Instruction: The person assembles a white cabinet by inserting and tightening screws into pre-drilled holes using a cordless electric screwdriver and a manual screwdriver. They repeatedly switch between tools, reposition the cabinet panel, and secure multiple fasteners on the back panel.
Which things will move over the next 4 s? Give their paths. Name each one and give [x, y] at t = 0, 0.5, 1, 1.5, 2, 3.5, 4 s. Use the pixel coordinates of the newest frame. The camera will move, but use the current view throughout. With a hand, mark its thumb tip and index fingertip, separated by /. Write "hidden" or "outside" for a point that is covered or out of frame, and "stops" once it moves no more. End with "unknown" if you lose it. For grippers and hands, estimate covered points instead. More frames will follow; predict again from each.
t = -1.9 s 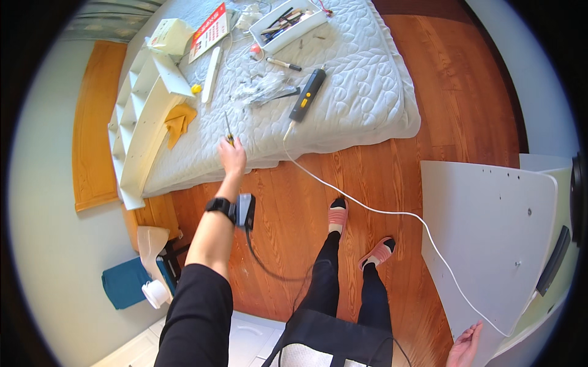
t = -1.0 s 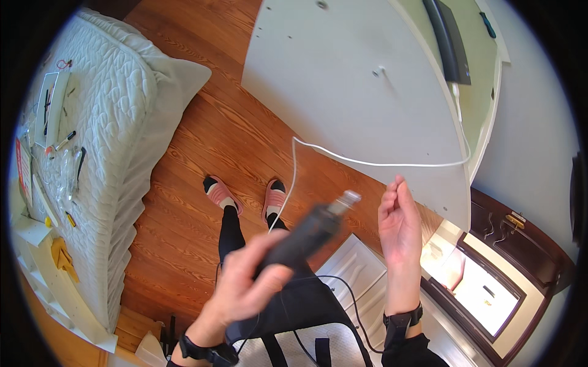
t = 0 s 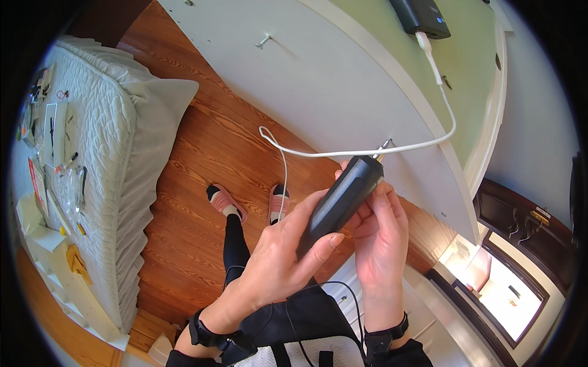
black electric screwdriver: [339, 206] [338, 208] [337, 212] [336, 216] [330, 216] [334, 215] [337, 220]
white charging cable: [289, 151] [276, 155] [273, 162] [279, 172] [276, 171] [274, 175] [271, 185]
silver screw: [390, 141] [386, 145] [384, 149] [386, 147] [381, 149] [386, 151] [386, 152]
left hand: [341, 239]/[323, 192] [339, 244]/[320, 193] [339, 245]/[321, 201] [339, 247]/[326, 210] [333, 249]/[318, 208] [338, 251]/[319, 203] [342, 254]/[322, 206]
right hand: [387, 182]/[362, 168] [384, 184]/[360, 174] [389, 207]/[383, 201] [477, 166]/[471, 158] stops

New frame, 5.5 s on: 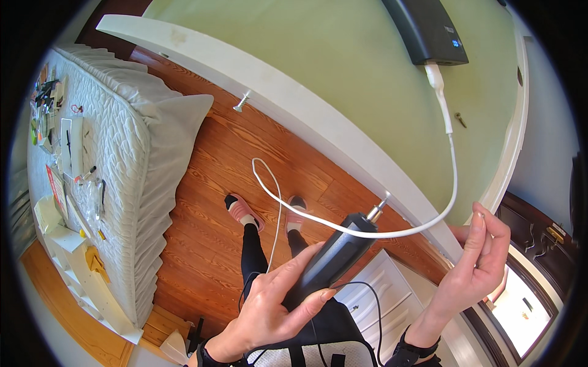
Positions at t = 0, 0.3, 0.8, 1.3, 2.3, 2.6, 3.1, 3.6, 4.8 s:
black electric screwdriver: [331, 261] [333, 257] [314, 264] [120, 197] [107, 181] stops
yellow-handled manual screwdriver: [100, 233] [100, 233] [100, 233] [100, 233] [104, 236] [314, 303] [385, 256] stops
white charging cable: [282, 203] [283, 199] [290, 177] [193, 201] [210, 191] stops
silver screw: [386, 197] [388, 195] [370, 214] hidden hidden hidden [406, 205] stops
left hand: [333, 296]/[318, 243] [334, 293]/[319, 243] [314, 300]/[303, 253] [126, 199]/[122, 200] [106, 243]/[114, 242] [295, 318]/[307, 283] [373, 276]/[372, 241] stops
right hand: [479, 221]/[477, 212] [480, 220]/[477, 211] [480, 213]/[477, 203] [496, 196]/[495, 185] [497, 193]/[492, 194] [492, 187]/[488, 190] [481, 189]/[477, 195] [488, 219]/[485, 213] [486, 216]/[484, 210]

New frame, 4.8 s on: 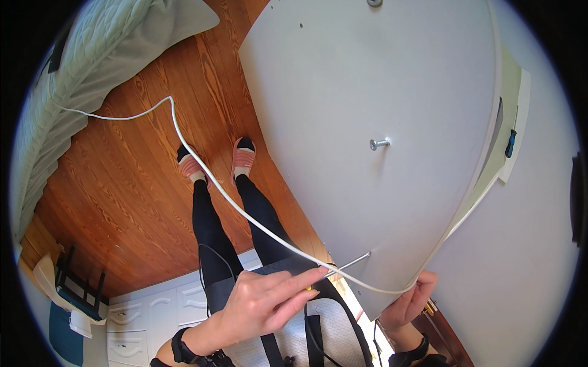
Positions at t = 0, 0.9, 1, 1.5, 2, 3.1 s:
white charging cable: [186, 145] [186, 145] [186, 145] [186, 145] [186, 145] [228, 107]
left hand: [309, 293]/[323, 266] [322, 292]/[338, 265] [321, 288]/[329, 259] [339, 292]/[344, 262] [298, 261]/[298, 238] [76, 42]/[67, 47]
right hand: [409, 281]/[406, 275] [408, 282]/[409, 275] [411, 281]/[410, 275] [413, 277]/[411, 272] [418, 266]/[414, 260] [294, 278]/[299, 264]

